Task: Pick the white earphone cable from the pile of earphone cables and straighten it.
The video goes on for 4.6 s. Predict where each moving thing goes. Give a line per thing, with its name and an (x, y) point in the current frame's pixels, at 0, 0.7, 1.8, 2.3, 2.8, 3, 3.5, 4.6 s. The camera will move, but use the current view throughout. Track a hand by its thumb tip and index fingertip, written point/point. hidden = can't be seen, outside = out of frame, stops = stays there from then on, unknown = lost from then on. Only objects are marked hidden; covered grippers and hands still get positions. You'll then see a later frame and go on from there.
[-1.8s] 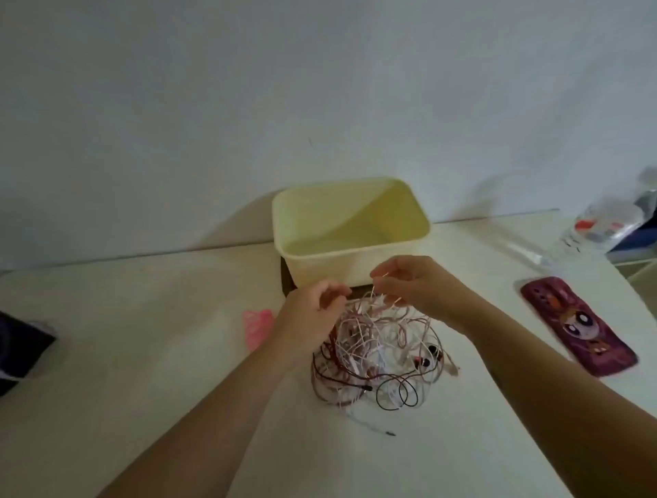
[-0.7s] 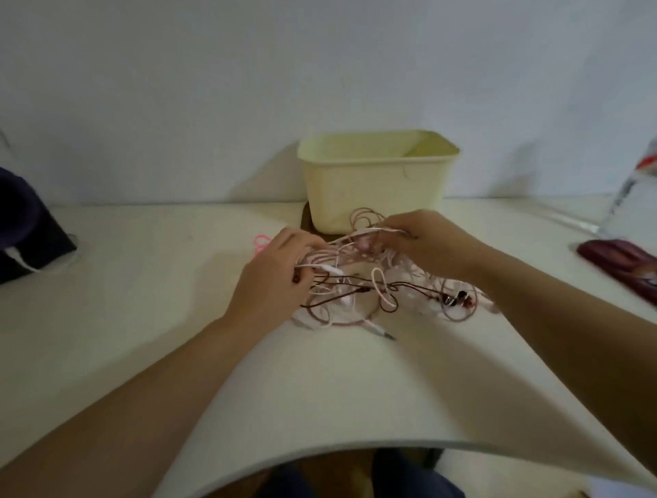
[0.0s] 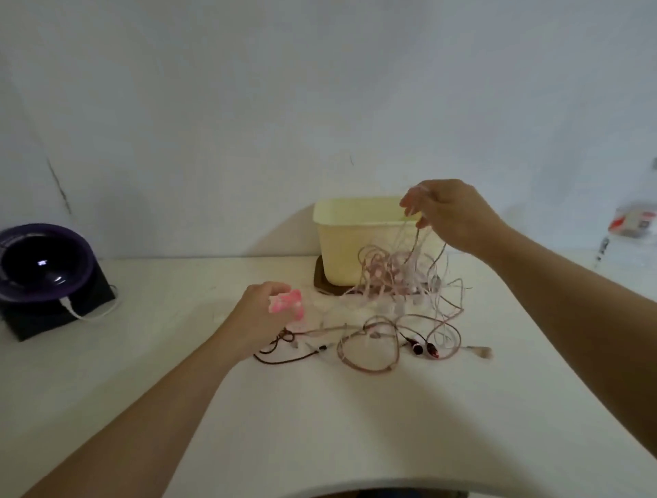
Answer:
white earphone cable: hidden (369, 242) (299, 227) (273, 231) (293, 214) (284, 195) (364, 160) (272, 108)
tangled pile of earphone cables: (395, 303) (400, 333) (390, 337) (401, 325) (390, 335) stops
left hand: (300, 304)/(296, 287) (366, 277)/(376, 277) (261, 183)/(272, 181) (240, 184)/(254, 178) (272, 177)/(299, 172) (265, 159)/(291, 148) (299, 201)/(299, 191) (215, 85)/(227, 77)
right hand: (412, 185)/(401, 207) (368, 228)/(357, 228) (387, 297)/(388, 301) (424, 283)/(421, 283) (331, 254)/(321, 239) (340, 245)/(338, 254) (364, 153)/(363, 165) (396, 201)/(397, 231)

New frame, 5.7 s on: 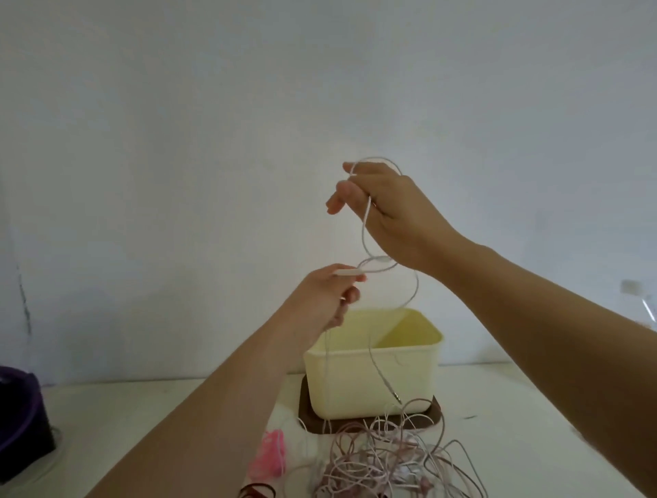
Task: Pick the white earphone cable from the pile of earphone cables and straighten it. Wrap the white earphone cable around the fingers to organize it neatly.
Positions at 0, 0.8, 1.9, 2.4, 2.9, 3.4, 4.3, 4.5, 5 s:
white earphone cable: (372, 257) (204, 290) (167, 327) (140, 299) (154, 321) (168, 332) (213, 343) (212, 338) (240, 377)
left hand: (352, 278)/(367, 282) (169, 285)/(189, 269) (131, 297)/(154, 302) (74, 269)/(85, 253) (138, 290)/(157, 286) (144, 318)/(161, 331) (194, 290)/(202, 303) (190, 293)/(205, 294) (240, 346)/(262, 360)
right hand: (344, 182)/(328, 211) (230, 231)/(223, 261) (189, 348)/(182, 358) (232, 355)/(236, 362) (166, 305)/(151, 278) (247, 290)/(242, 294) (262, 301)/(252, 320) (243, 368)/(241, 389) (239, 345)/(248, 369)

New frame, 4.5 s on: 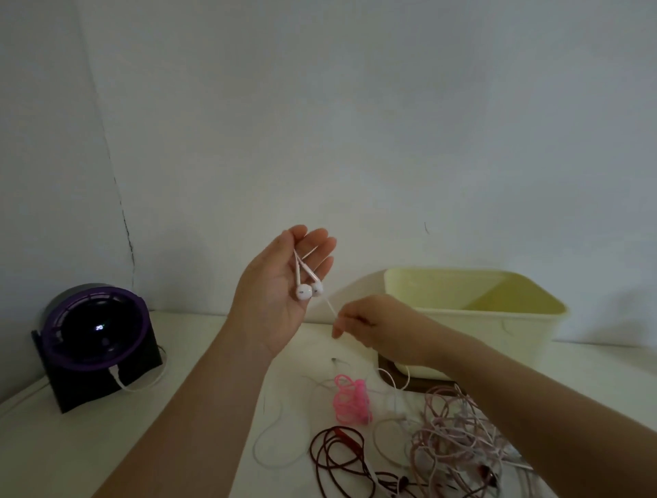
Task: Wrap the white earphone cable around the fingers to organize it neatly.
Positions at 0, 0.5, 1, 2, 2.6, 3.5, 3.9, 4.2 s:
white earphone cable: (309, 279) (339, 323) (347, 338) (324, 326) (325, 307) (316, 338) (307, 308) (322, 347)
left hand: (288, 230)/(307, 230) (334, 291)/(357, 309) (351, 309)/(373, 332) (324, 287)/(347, 303) (319, 276)/(351, 273) (332, 306)/(354, 333) (305, 277)/(334, 282) (332, 318)/(356, 344)
right hand: (338, 314)/(334, 335) (342, 289)/(354, 316) (345, 277)/(347, 297) (339, 321)/(339, 338) (348, 299)/(348, 320) (345, 295)/(346, 309) (316, 351)/(309, 364) (344, 304)/(341, 317)

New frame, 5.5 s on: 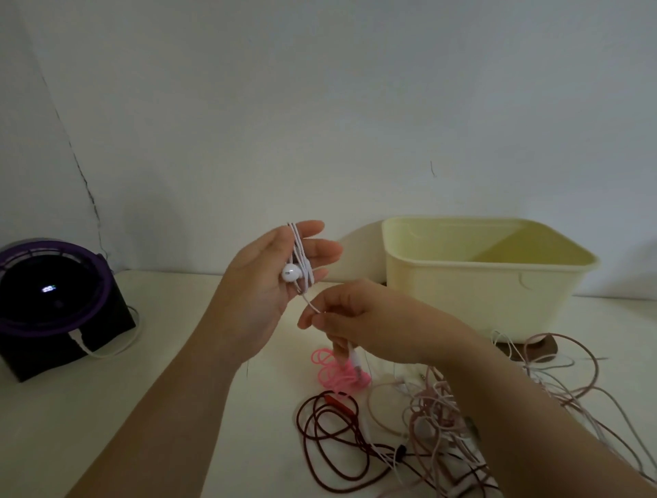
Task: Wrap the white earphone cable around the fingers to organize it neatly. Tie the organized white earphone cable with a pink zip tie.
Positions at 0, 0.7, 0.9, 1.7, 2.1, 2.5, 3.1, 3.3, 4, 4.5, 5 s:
white earphone cable: (298, 264) (304, 319) (319, 321) (335, 289) (341, 314) (339, 310) (324, 300) (306, 302) (322, 318) (306, 304) (273, 312)
bunch of pink ties: (341, 372) (341, 372) (341, 372) (341, 372) (341, 372) (341, 372) (341, 372) (341, 372) (333, 370) (338, 341) (344, 354)
single pink tie: hidden hidden hidden hidden hidden hidden hidden hidden hidden (326, 322) (306, 305)
left hand: (288, 229)/(323, 228) (331, 284)/(329, 323) (332, 284)/(329, 323) (342, 273)/(356, 254) (353, 320)/(376, 263) (367, 310)/(364, 332) (326, 302)/(315, 321) (307, 311)/(306, 338) (325, 323)/(320, 351) (313, 302)/(332, 316) (283, 295)/(301, 299)
right hand: (309, 312)/(297, 330) (323, 293)/(327, 283) (327, 295)/(308, 298) (348, 268)/(335, 267) (345, 282)/(329, 285) (349, 284)/(336, 287) (332, 282)/(322, 284) (340, 307)/(340, 316) (318, 342)/(329, 342) (333, 322)/(336, 313) (333, 332)/(329, 319)

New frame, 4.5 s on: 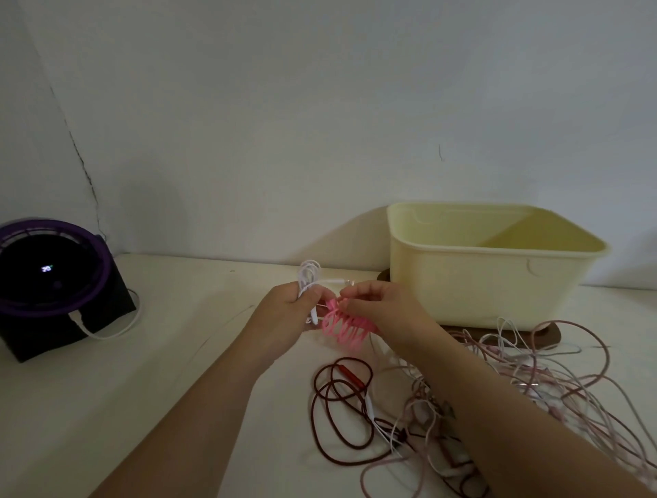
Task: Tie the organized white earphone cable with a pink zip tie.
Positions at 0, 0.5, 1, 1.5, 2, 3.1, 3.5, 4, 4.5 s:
white earphone cable: (310, 287) (277, 295) (312, 285) (315, 256) (310, 245) (363, 329) (353, 329) (341, 312) (343, 296)
bunch of pink ties: (346, 322) (350, 336) (372, 326) stops
single pink tie: (331, 306) (310, 290) (356, 268) (363, 247) (364, 236) (343, 268) (360, 307) (359, 302) (366, 299)
left hand: (317, 287)/(336, 301) (287, 279)/(305, 282) (321, 272)/(342, 273) (323, 243)/(351, 244) (322, 234)/(348, 221) (386, 318)/(384, 332) (376, 304)/(373, 319) (363, 300)/(363, 315) (367, 281)/(351, 316)
right hand: (338, 306)/(340, 298) (337, 317)/(332, 304) (336, 273)/(341, 271) (347, 250)/(341, 242) (344, 237)/(338, 237) (358, 242)/(342, 233) (352, 292)/(353, 296) (350, 292)/(353, 301) (352, 309)/(323, 272)

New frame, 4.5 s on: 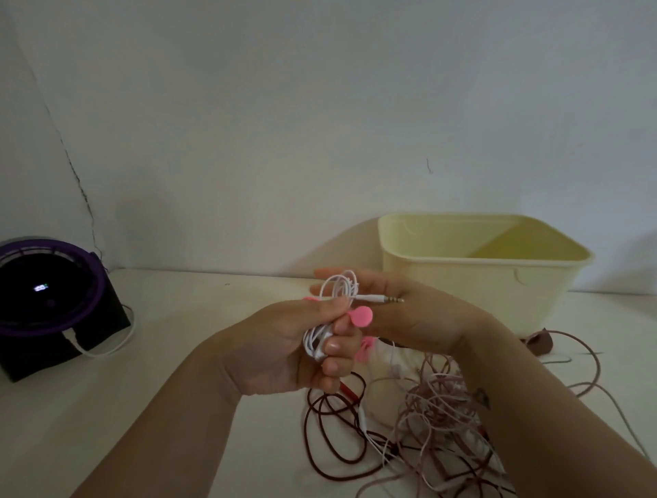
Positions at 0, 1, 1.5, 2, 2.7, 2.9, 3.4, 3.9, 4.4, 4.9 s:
white earphone cable: (331, 311) (303, 273) (301, 283) (328, 312) (353, 296) (365, 293) (330, 272) (340, 296) (337, 318) (321, 291)
single pink tie: (354, 313) (320, 282) (321, 288) (346, 297) (361, 284) (371, 288) (339, 264) (357, 282) (357, 312) (335, 275)
left hand: (355, 296)/(339, 331) (305, 265)/(315, 292) (310, 259)/(316, 286) (339, 286)/(338, 311) (382, 303)/(360, 276) (394, 303)/(393, 259) (337, 263)/(351, 258) (350, 281)/(369, 287) (369, 315)/(366, 319) (339, 271)/(354, 276)
right hand: (341, 322)/(313, 286) (323, 285)/(321, 292) (316, 291)/(304, 294) (338, 278)/(330, 278) (358, 277)/(352, 273) (359, 277)/(365, 277) (348, 253)/(339, 255) (347, 260)/(350, 278) (336, 273)/(339, 288) (326, 277)/(328, 274)

